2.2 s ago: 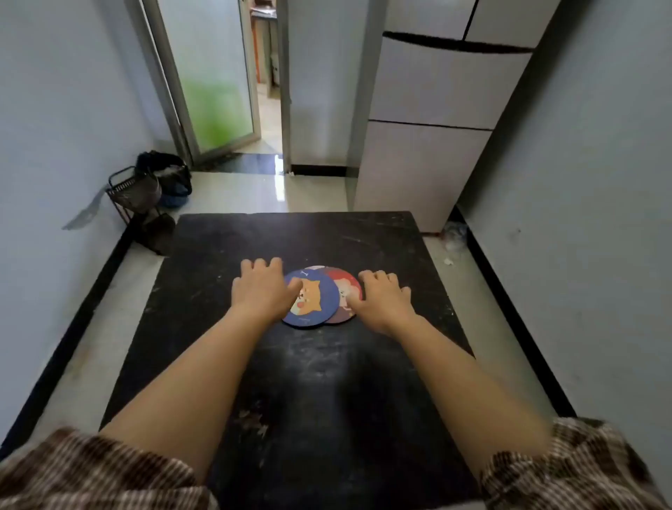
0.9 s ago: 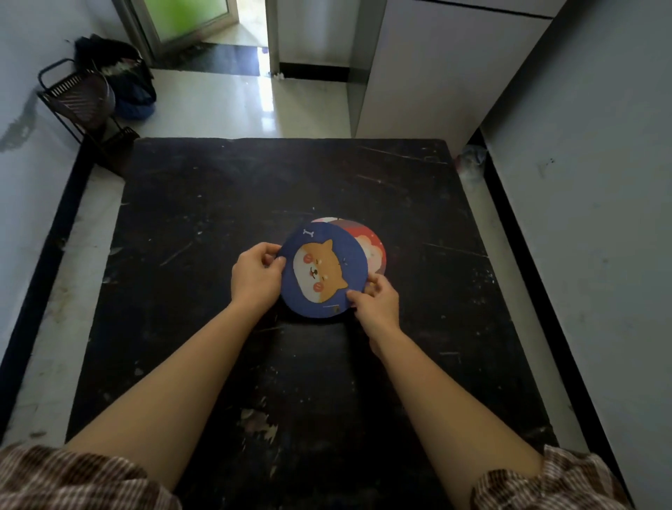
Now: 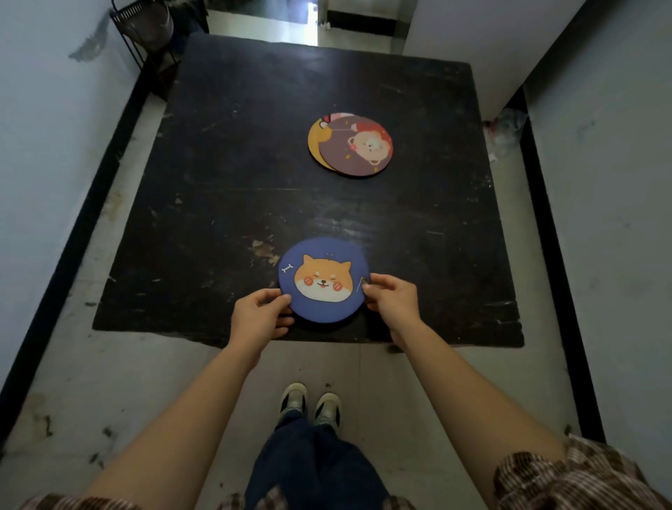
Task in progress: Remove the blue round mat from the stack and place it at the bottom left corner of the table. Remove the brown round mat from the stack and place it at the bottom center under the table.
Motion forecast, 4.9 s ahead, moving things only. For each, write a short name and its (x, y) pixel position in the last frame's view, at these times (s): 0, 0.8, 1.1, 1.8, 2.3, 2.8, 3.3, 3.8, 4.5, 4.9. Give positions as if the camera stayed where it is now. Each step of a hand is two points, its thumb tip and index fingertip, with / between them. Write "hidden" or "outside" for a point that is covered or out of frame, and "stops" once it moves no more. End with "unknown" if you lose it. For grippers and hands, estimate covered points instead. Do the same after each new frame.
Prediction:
left hand: (288, 294)/(285, 290) (287, 311)/(287, 320) (286, 311)/(285, 323) (335, 269)/(333, 266) (468, 250)/(451, 233) (536, 241)/(509, 228) (486, 175)/(459, 172) (423, 162)/(395, 165) (377, 163)/(353, 185) (379, 154)/(358, 176)
right hand: (362, 285)/(365, 276) (362, 302)/(365, 295) (362, 302)/(365, 297) (393, 278)/(401, 277) (506, 254)/(517, 240) (560, 240)/(558, 219) (516, 172)/(507, 155) (445, 144)/(430, 131) (371, 118)/(358, 113) (364, 117)/(360, 120)

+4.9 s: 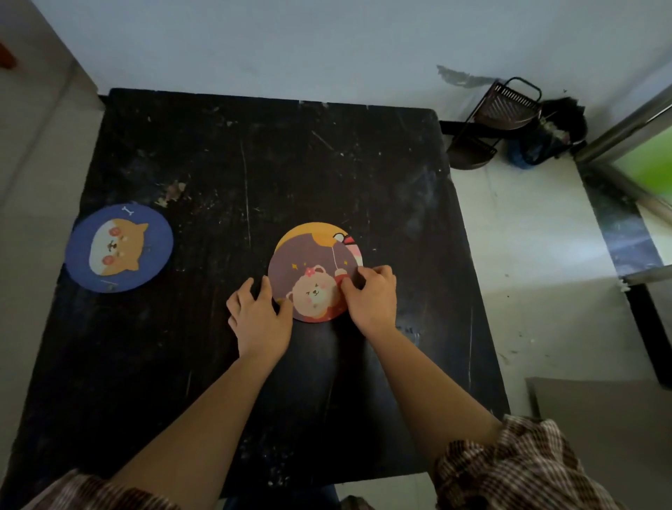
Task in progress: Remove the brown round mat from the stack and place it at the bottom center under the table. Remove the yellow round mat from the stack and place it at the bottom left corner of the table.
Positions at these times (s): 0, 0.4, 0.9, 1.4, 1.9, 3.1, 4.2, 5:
brown round mat with pink bear and balloon: (313, 278) (316, 281) (306, 361) (301, 422) (295, 422) stops
left hand: (286, 295)/(263, 276) (280, 291)/(264, 264) (258, 364)/(244, 337) (250, 428)/(239, 397) (246, 437)/(233, 407) (239, 441)/(232, 417) (497, 387)/(474, 367) (427, 284)/(400, 275)
right hand: (343, 274)/(353, 278) (351, 281)/(356, 281) (347, 378)/(358, 387) (340, 446)/(349, 462) (343, 448)/(344, 467) (339, 448)/(346, 458) (541, 387)/(538, 358) (460, 265)/(448, 245)

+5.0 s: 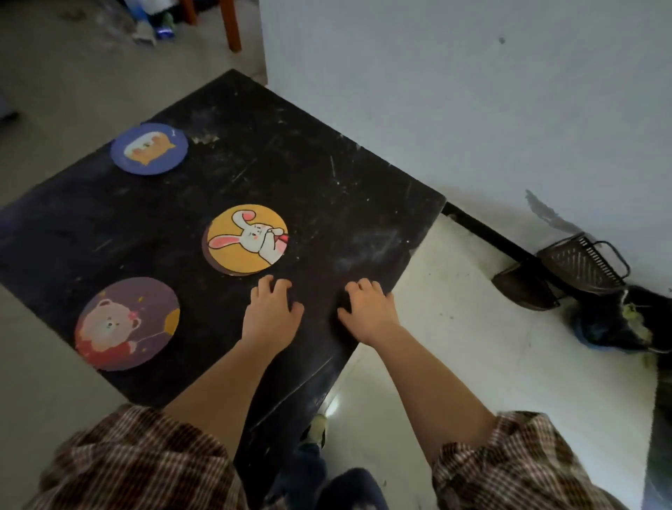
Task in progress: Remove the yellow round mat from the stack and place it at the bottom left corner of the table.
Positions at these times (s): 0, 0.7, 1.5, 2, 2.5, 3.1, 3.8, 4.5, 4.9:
yellow round mat with rabbit: (247, 239) (247, 239) (247, 239) (250, 236) (269, 235) (336, 260) (347, 286) stops
left hand: (298, 299)/(287, 279) (292, 266)/(266, 258) (247, 266)/(214, 269) (243, 258)/(220, 264) (255, 260)/(236, 256) (322, 285)/(300, 282) (332, 314)/(315, 316) (333, 317)/(313, 320) (335, 299)/(313, 304)
right hand: (338, 306)/(348, 289) (316, 249)/(312, 234) (276, 218)/(279, 203) (269, 218)/(271, 209) (294, 220)/(288, 211) (359, 242)/(355, 240) (373, 267)/(374, 261) (368, 266)/(372, 261) (369, 254)/(368, 246)

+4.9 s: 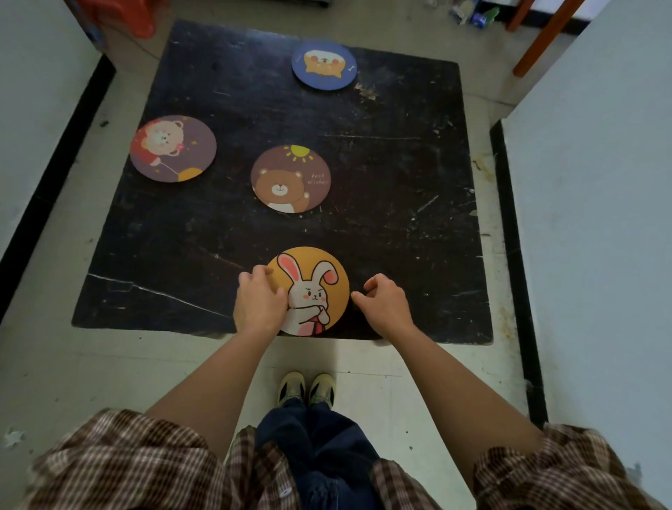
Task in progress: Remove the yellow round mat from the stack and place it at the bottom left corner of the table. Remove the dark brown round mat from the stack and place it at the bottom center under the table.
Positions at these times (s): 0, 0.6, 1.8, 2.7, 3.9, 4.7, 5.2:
dark brown round mat with bear and sun: (291, 179) (291, 179) (291, 179) (291, 179) (288, 188) (381, 186) (410, 198)
left hand: (282, 286)/(267, 269) (292, 296)/(266, 271) (425, 269)/(401, 258) (368, 214)/(344, 214) (313, 189)/(280, 200) (390, 200)/(386, 199) (436, 218)/(428, 214)
right hand: (352, 291)/(363, 286) (349, 297)/(350, 299) (458, 263)/(454, 245) (387, 185)/(371, 165) (306, 154)/(300, 141) (367, 150)/(364, 151) (424, 158)/(413, 159)

